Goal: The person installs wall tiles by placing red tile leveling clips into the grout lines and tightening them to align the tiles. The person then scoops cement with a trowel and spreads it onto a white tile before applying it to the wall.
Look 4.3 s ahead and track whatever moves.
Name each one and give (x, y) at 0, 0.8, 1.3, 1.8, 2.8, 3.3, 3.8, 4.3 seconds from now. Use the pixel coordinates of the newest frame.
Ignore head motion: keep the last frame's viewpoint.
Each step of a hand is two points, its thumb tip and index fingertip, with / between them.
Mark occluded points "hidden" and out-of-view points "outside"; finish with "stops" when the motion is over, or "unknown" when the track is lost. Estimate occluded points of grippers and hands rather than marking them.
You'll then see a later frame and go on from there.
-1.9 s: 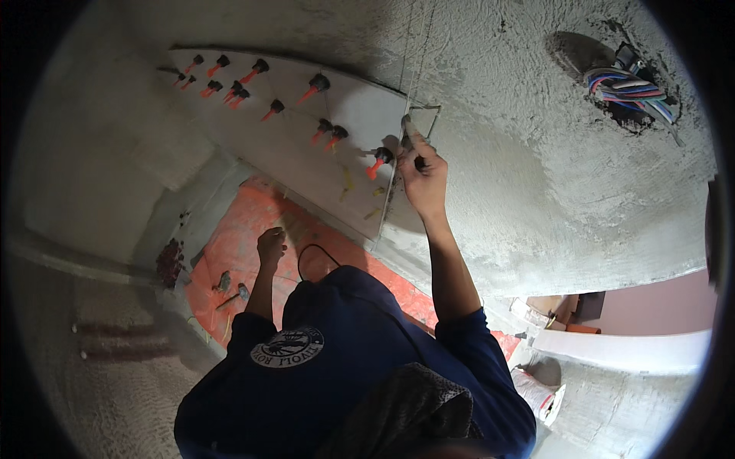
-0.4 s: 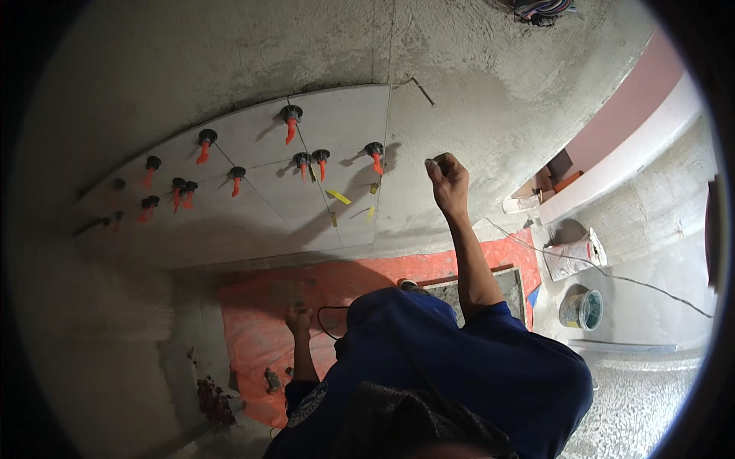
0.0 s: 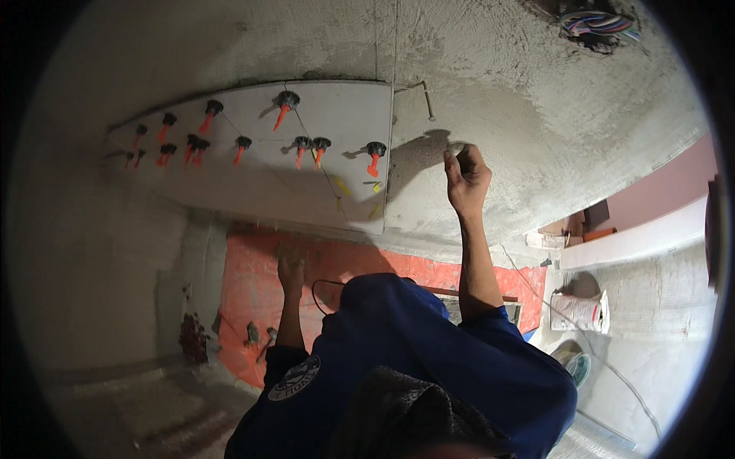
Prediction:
left hand: (297, 259)/(293, 258) (322, 257)/(313, 256) (291, 218)/(279, 213) (278, 203)/(265, 197) (275, 195)/(271, 199) (345, 238)/(365, 232) (320, 327)/(318, 319) (288, 337)/(286, 334)
right hand: (449, 154)/(451, 160) (500, 135)/(501, 132) (499, 146)/(501, 142) (505, 157)/(510, 162) (494, 144)/(497, 142) (395, 211)/(382, 208) (319, 319)/(320, 307) (333, 328)/(331, 325)

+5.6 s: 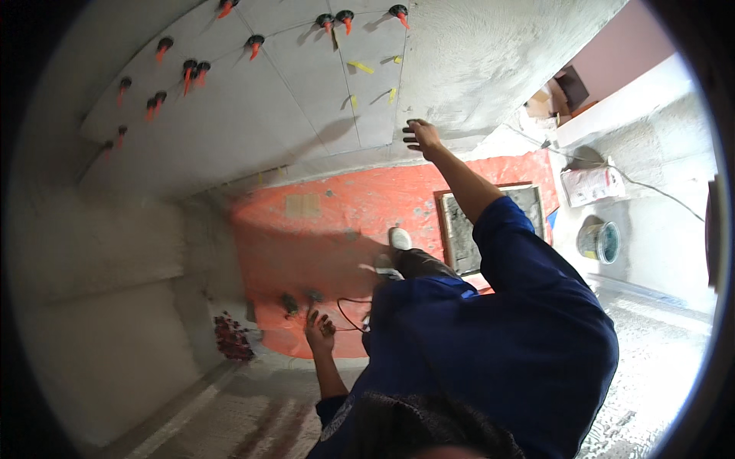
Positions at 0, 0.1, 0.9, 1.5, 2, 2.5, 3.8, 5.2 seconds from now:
left hand: (316, 315)/(318, 311) (310, 322)/(311, 317) (249, 313)/(247, 301) (213, 283)/(215, 272) (282, 246)/(288, 238) (371, 248)/(378, 244) (353, 64)/(339, 63) (346, 70)/(334, 63)
right hand: (409, 122)/(405, 121) (402, 111)/(399, 109) (386, 93)/(381, 97) (347, 167)/(344, 176) (345, 254)/(345, 255) (385, 266)/(385, 258) (408, 88)/(408, 92) (392, 19)/(391, 25)

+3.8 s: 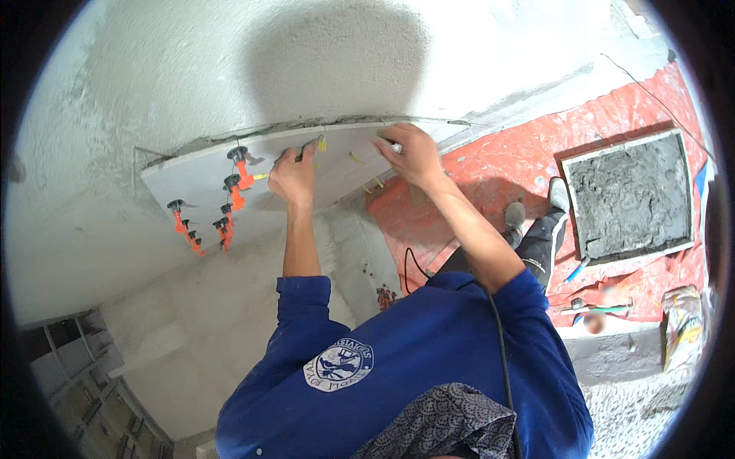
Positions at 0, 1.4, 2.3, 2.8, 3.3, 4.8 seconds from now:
left hand: (310, 146)/(298, 157) (308, 161)/(294, 162) (333, 155)/(330, 158) (395, 231)/(398, 225) (420, 241)/(419, 230) (422, 328)/(447, 296)
right hand: (377, 141)/(386, 138) (246, 160)/(259, 150) (246, 129)/(258, 120) (254, 108)/(266, 99) (500, 272)/(502, 265) (429, 359)/(428, 322)

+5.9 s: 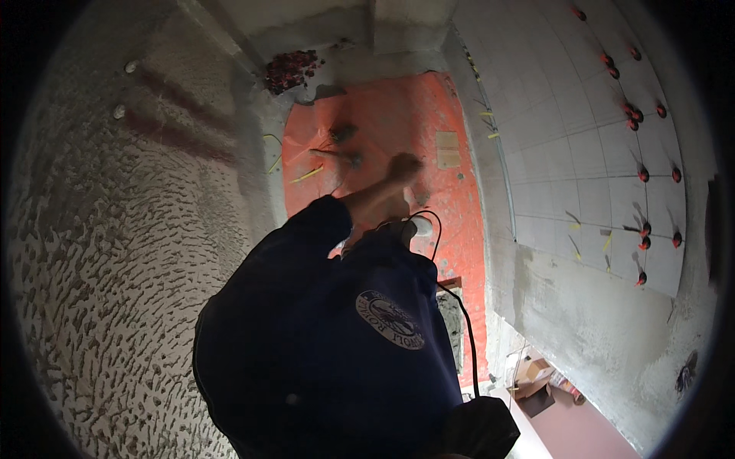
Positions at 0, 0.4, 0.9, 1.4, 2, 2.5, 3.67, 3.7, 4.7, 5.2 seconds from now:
left hand: (424, 173)/(415, 174) (297, 252)/(276, 236) (318, 153)/(304, 150) (300, 162)/(291, 172) (357, 106)/(343, 124) (279, 138)/(247, 146) (442, 118)/(429, 125) (442, 118)/(429, 126) (375, 115)/(368, 138) (399, 124)/(377, 149)
right hand: (435, 334)/(429, 334) (438, 282)/(435, 282) (452, 211)/(452, 213) (405, 75)/(404, 74) (351, 9)/(356, 10) (341, 15)/(336, 16) (356, 23)/(353, 24) (357, 23)/(353, 25) (349, 40)/(324, 46) (339, 124)/(350, 140)

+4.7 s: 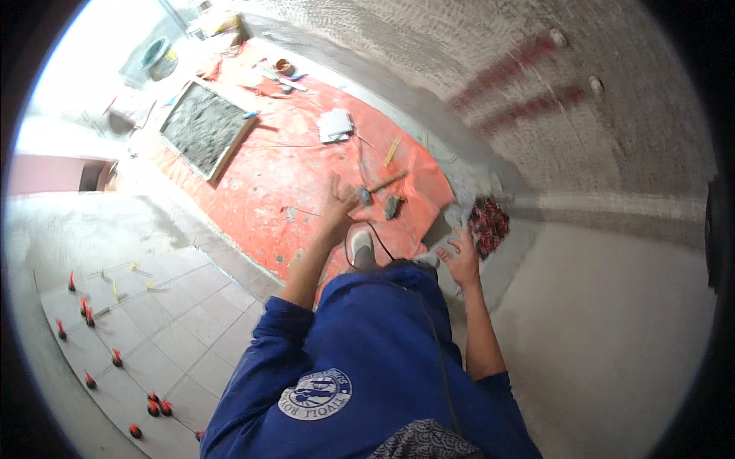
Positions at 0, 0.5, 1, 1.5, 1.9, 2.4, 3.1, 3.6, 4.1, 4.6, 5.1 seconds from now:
square grey tile with white ribbed back: (334, 124) (334, 124) (334, 124) (334, 124) (334, 124) (334, 124) (320, 110) (238, 54) (169, 42) (118, 48) (93, 70)
left hand: (351, 187)/(344, 173) (309, 170)/(314, 145) (277, 226)/(276, 235) (235, 196)/(230, 204) (238, 156)/(229, 151) (271, 142)/(265, 140) (267, 139)/(270, 148) (222, 55)/(229, 58) (140, 31)/(153, 31) (89, 73)/(104, 58) (74, 90)/(87, 76)
right hand: (442, 245)/(457, 224) (372, 157)/(357, 161) (306, 116)/(301, 122) (293, 90)/(294, 98) (346, 125)/(351, 126) (344, 135)/(350, 127) (324, 117)/(327, 113) (236, 73)/(229, 57) (173, 22)/(175, 23) (131, 16)/(130, 26) (90, 90)/(83, 77)

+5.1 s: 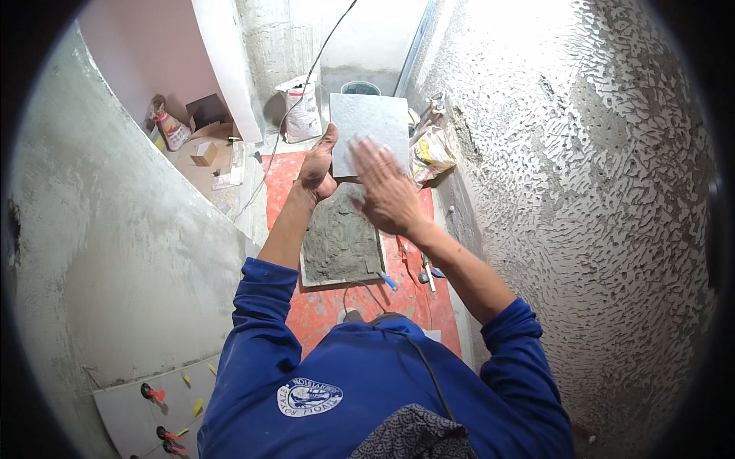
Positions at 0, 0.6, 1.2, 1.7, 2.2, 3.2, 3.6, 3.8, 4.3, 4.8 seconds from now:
square grey tile with white ribbed back: (369, 133) (377, 147) (358, 115) (348, 220) (333, 274) (335, 267) (329, 264) (329, 260) (331, 266) (323, 260)
blue-handled trowel: (388, 281) (388, 281) (388, 281) (388, 281) (388, 281) (378, 231) (370, 212) (369, 216) (379, 226) (363, 206)
left hand: (328, 124)/(354, 124) (369, 103)/(369, 122) (327, 100)/(342, 105) (308, 217)/(328, 202) (319, 278)/(324, 274) (329, 273)/(329, 269) (324, 271)/(322, 267) (324, 268)/(321, 264) (326, 273)/(325, 270) (318, 265)/(314, 264)
right hand: (354, 189)/(362, 144) (408, 124)/(396, 126) (410, 104)/(392, 103) (376, 204)/(363, 200) (392, 278)/(394, 273) (376, 237)/(378, 237) (367, 218)/(369, 220) (367, 225)/(368, 226) (382, 230)/(382, 225) (365, 215)/(368, 214)

